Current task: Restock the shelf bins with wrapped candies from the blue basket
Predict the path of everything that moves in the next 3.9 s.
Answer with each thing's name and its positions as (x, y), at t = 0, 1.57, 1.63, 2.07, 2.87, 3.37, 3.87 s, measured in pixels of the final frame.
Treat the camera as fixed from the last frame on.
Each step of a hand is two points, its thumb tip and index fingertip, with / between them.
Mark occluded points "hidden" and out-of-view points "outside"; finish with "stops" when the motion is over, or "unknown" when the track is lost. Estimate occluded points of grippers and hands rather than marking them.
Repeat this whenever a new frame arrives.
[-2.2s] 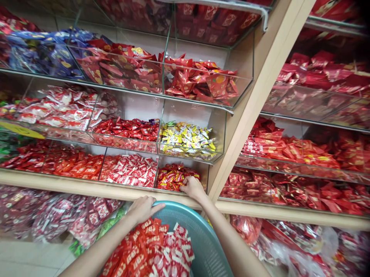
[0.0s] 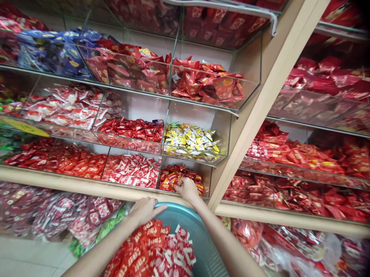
handful of red-and-yellow wrapped candies: hidden hidden hidden hidden (193, 180) (193, 203) hidden
right hand: (177, 187)/(178, 188) (193, 276)/outside (196, 275)/outside (199, 185)/(195, 184) (197, 182)/(193, 178) (202, 209)/(193, 200) unknown

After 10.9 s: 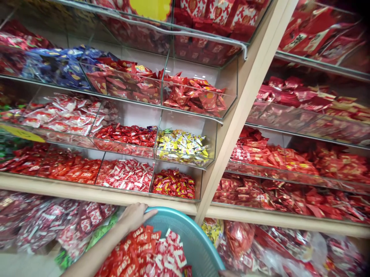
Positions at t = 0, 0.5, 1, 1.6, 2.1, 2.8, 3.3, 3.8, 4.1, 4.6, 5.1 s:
blue plastic basket: (162, 246) (157, 273) (152, 272) (131, 250) (126, 262) (128, 260) (126, 263) (131, 263) (130, 265) (129, 259) (131, 257)
red-and-yellow wrapped candy: hidden hidden hidden hidden hidden hidden hidden (166, 187) (164, 205) hidden hidden
left hand: (156, 210)/(147, 215) (150, 215)/(138, 222) (146, 208)/(132, 217) (120, 211)/(114, 217) (123, 213)/(114, 219) (117, 217)/(106, 225) (112, 219)/(101, 230) (115, 218)/(104, 229) (114, 220)/(102, 232) (112, 221)/(102, 232) (124, 215)/(112, 226)

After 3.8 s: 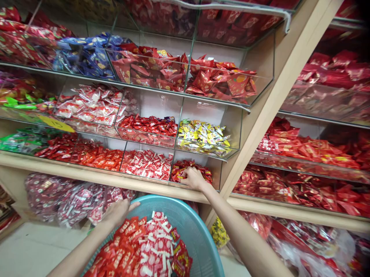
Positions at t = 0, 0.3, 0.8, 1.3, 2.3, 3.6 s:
blue plastic basket: (155, 241) (154, 242) (153, 237) (155, 236) (161, 230) (155, 243)
red-and-yellow wrapped candy: (184, 175) (185, 191) hidden hidden hidden hidden
handful of red-and-yellow wrapped candies: hidden hidden hidden hidden (198, 175) (178, 227)
left hand: (137, 202)/(128, 210) (137, 203)/(127, 213) (135, 204)/(127, 213) (146, 199)/(135, 208) (150, 199)/(141, 206) (149, 200)/(137, 211)
right hand: (181, 179)/(183, 178) (186, 193)/(189, 194) (178, 235)/(182, 232) (195, 222)/(192, 208) (198, 174)/(201, 173) (178, 228)/(180, 225)

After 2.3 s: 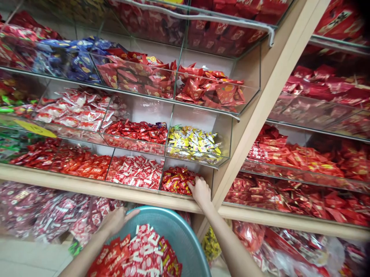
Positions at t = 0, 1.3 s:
blue plastic basket: (149, 245) (142, 261)
handful of red-and-yellow wrapped candies: (190, 183) (167, 242)
left hand: (138, 210)/(129, 218) (137, 212)/(124, 224)
right hand: (190, 182)/(193, 182) (167, 243)/(169, 239)

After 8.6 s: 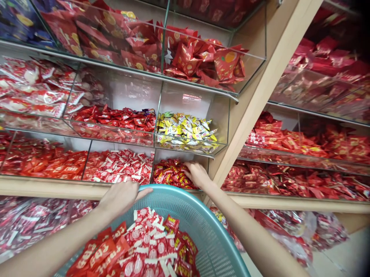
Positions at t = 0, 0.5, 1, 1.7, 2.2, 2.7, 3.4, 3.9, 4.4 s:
blue plastic basket: (151, 235) (152, 238) (155, 234) (157, 231) (154, 233) (153, 234) (153, 236) (147, 239) (142, 243)
red-and-yellow wrapped candy: (187, 172) (192, 197) hidden hidden hidden hidden hidden hidden hidden
handful of red-and-yellow wrapped candies: hidden hidden hidden hidden hidden hidden (171, 174) (172, 215) (170, 221)
right hand: (186, 171)/(183, 166) (190, 203)/(186, 192) (186, 193)/(183, 185) (165, 174)/(166, 167) (165, 174)/(165, 168) (164, 175)/(164, 172) (169, 175)/(167, 171) (174, 217)/(169, 205) (171, 253)/(171, 237)

